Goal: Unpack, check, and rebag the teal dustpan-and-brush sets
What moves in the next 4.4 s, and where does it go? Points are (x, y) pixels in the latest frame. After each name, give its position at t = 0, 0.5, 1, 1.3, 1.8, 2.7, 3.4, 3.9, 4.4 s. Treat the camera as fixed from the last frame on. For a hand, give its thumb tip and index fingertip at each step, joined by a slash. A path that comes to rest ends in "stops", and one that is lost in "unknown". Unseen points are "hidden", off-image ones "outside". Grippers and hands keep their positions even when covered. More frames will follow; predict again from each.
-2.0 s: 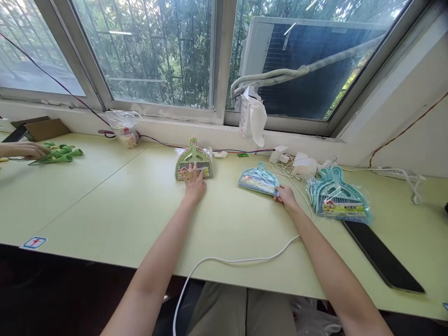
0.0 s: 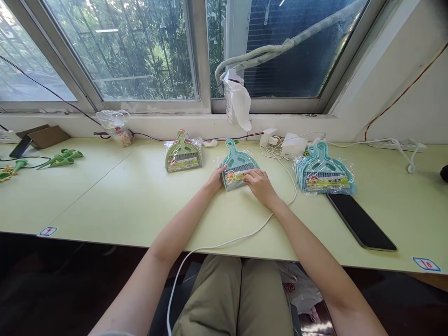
teal dustpan: (238, 167) (232, 163) (237, 162) (243, 163) (243, 164) (244, 179) (256, 166) (273, 160) (251, 170)
teal hand brush: (238, 167) (232, 163) (237, 162) (243, 163) (243, 164) (246, 179) (257, 167) (273, 162) (252, 171)
yellow-green printed label card: (238, 175) (234, 170) (240, 170) (247, 171) (248, 171) (253, 175) (265, 162) (286, 157) (260, 164)
clear plastic bag: (238, 169) (233, 165) (238, 164) (244, 166) (244, 167) (239, 182) (238, 167) (208, 149) (209, 154)
left hand: (228, 164)/(229, 161) (216, 159)/(220, 159) (218, 160)/(226, 158) (223, 160)/(233, 162) (214, 158)/(222, 156) (228, 166)/(229, 169) (237, 177)/(237, 178) (220, 165)/(221, 163) (243, 175)/(244, 172)
right hand: (247, 180)/(243, 182) (242, 183)/(240, 185) (250, 172)/(253, 171) (256, 171)/(259, 170) (259, 168)/(261, 166) (260, 169)/(261, 166) (275, 162)/(277, 160) (293, 160)/(296, 161) (270, 166)/(272, 165)

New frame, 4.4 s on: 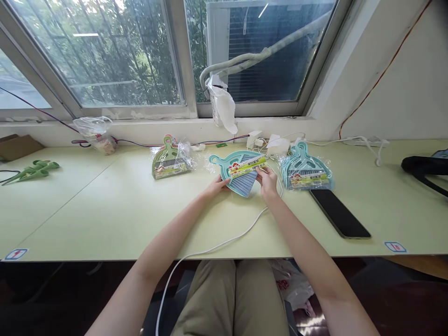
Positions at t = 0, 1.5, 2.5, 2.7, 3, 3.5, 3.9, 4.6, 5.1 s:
teal dustpan: (239, 172) (239, 176) (223, 189) (223, 190) (217, 182) (237, 193) (235, 194) (237, 188) (223, 172)
teal hand brush: (239, 173) (245, 170) (255, 190) (256, 190) (255, 187) (237, 192) (235, 192) (237, 187) (223, 172)
yellow-green printed label card: (247, 166) (250, 189) hidden hidden hidden hidden hidden hidden (251, 184)
left hand: (231, 177)/(232, 175) (232, 180)/(236, 164) (214, 177)/(214, 178) (213, 179)/(214, 178) (209, 170)/(207, 171) (235, 183)/(234, 180) (233, 180)/(233, 179) (230, 181)/(230, 181) (216, 171)/(215, 169)
right hand: (256, 167)/(258, 166) (241, 174)/(243, 173) (261, 178)/(261, 177) (262, 180)/(262, 180) (256, 170)/(255, 169) (241, 177)/(241, 177) (237, 180)/(237, 179) (256, 165)/(248, 167) (249, 182)/(248, 177)

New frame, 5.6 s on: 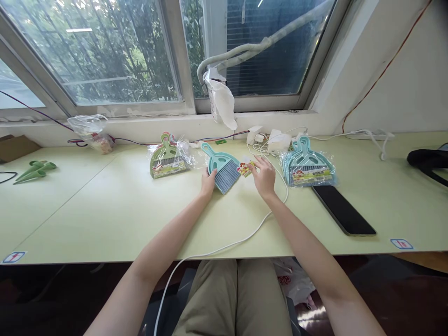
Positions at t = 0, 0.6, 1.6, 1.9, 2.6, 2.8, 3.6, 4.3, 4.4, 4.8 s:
teal dustpan: (224, 170) (226, 169) (235, 175) (235, 174) (230, 166) (233, 167) (238, 170) (243, 170) stops
teal hand brush: (224, 170) (227, 169) (235, 174) (235, 173) (230, 166) (233, 167) (238, 169) (243, 169) stops
yellow-green printed label card: (246, 169) (250, 195) (242, 181) (240, 181) (236, 171) (238, 172) (244, 171) (249, 170) stops
clear plastic bag: (191, 155) (191, 155) (191, 155) (191, 155) (191, 155) (191, 155) (198, 165) (207, 180) (207, 179) (201, 178)
right hand: (250, 164)/(248, 162) (248, 169)/(247, 163) (245, 173)/(248, 173) (246, 173)/(248, 174) (247, 167)/(248, 168) (241, 171)/(241, 172) (248, 172)/(248, 171) (254, 171)/(253, 169) stops

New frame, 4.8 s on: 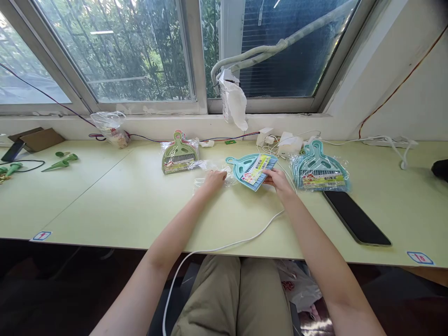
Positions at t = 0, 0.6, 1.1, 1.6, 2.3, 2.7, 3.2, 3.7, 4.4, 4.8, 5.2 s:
teal dustpan: (251, 171) (249, 173) (244, 175) (242, 173) (246, 161) (243, 166) (246, 165) (241, 170) (248, 163) stops
teal hand brush: (251, 170) (249, 173) (244, 174) (242, 172) (246, 161) (243, 165) (246, 165) (241, 169) (248, 162) stops
yellow-green printed label card: (257, 170) (257, 171) (251, 174) (248, 173) (252, 167) (250, 169) (252, 169) (248, 171) (253, 167) stops
clear plastic bag: (211, 175) (208, 165) (217, 158) (215, 153) (211, 142) (213, 142) (213, 141) (216, 145) (226, 151) (233, 154) (235, 155)
left hand: (218, 180)/(224, 181) (211, 169)/(217, 174) (218, 168)/(222, 174) (222, 167)/(226, 161) (202, 159)/(189, 156) (211, 159)/(202, 155) (212, 160)/(209, 152) (215, 161)/(213, 153) (231, 170)/(234, 165) (240, 178)/(245, 179) (236, 166)/(238, 165)
right hand: (262, 171)/(261, 170) (263, 172)/(262, 171) (256, 174)/(255, 173) (253, 173)/(252, 172) (256, 168)/(256, 166) (253, 169)/(253, 168) (255, 168)/(255, 168) (251, 171)/(252, 171) (256, 168)/(257, 168) stops

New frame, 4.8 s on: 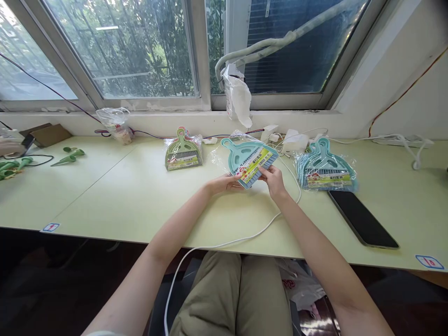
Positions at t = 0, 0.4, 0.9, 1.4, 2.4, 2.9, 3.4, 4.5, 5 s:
teal dustpan: (250, 161) (249, 160) (250, 160) (253, 161) (253, 156) (241, 157) (243, 159) (246, 160) (251, 159)
teal hand brush: (250, 160) (249, 159) (250, 160) (253, 161) (253, 156) (241, 157) (243, 159) (246, 160) (251, 159)
yellow-green printed label card: (255, 165) (254, 165) (254, 169) (256, 169) (256, 162) (244, 161) (245, 165) (247, 168) (253, 166)
clear plastic bag: (236, 151) (237, 152) (247, 154) (251, 157) (252, 156) (242, 161) (243, 161) (245, 162) (251, 160)
left hand: (243, 176)/(248, 177) (239, 164)/(241, 162) (247, 173)/(246, 170) (249, 175)/(248, 171) (247, 170)/(245, 164) (233, 169)/(234, 163) (232, 172)/(234, 172) (236, 181)/(238, 179) (236, 164)/(242, 167)
right hand: (258, 167)/(258, 167) (257, 165)/(258, 167) (261, 166)/(261, 167) (267, 162)/(267, 164) (262, 165)/(266, 158) (273, 163)/(266, 159) (266, 162)/(265, 163) (265, 165)/(263, 159) (270, 166)/(270, 157)

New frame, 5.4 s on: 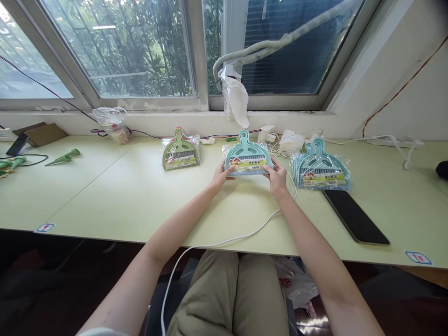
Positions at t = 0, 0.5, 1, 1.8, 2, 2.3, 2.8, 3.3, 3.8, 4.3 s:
teal dustpan: (247, 157) (240, 158) (239, 159) (202, 163) (179, 160) (175, 155) (180, 152) (179, 153) stops
teal hand brush: (247, 157) (240, 158) (239, 159) (202, 163) (179, 160) (175, 155) (180, 152) (179, 153) stops
yellow-green printed label card: (248, 163) (240, 167) (238, 168) (202, 173) (180, 169) (177, 164) (181, 161) (176, 162) stops
clear plastic bag: (247, 159) (240, 159) (239, 160) (202, 164) (179, 160) (175, 155) (180, 152) (179, 153) stops
left hand: (237, 168)/(233, 159) (224, 165)/(224, 162) (232, 169)/(220, 163) (193, 172)/(190, 167) (173, 171)/(166, 170) (167, 166)/(159, 165) (171, 160)/(164, 158) (191, 166)/(196, 167) (192, 166)/(194, 165) (212, 171)/(216, 175)
right hand: (264, 165)/(267, 156) (255, 169)/(260, 160) (252, 170)/(258, 161) (243, 180)/(246, 168) (244, 178)/(245, 170) (244, 181)/(243, 174) (245, 183)/(242, 176) (243, 184)/(239, 180) stops

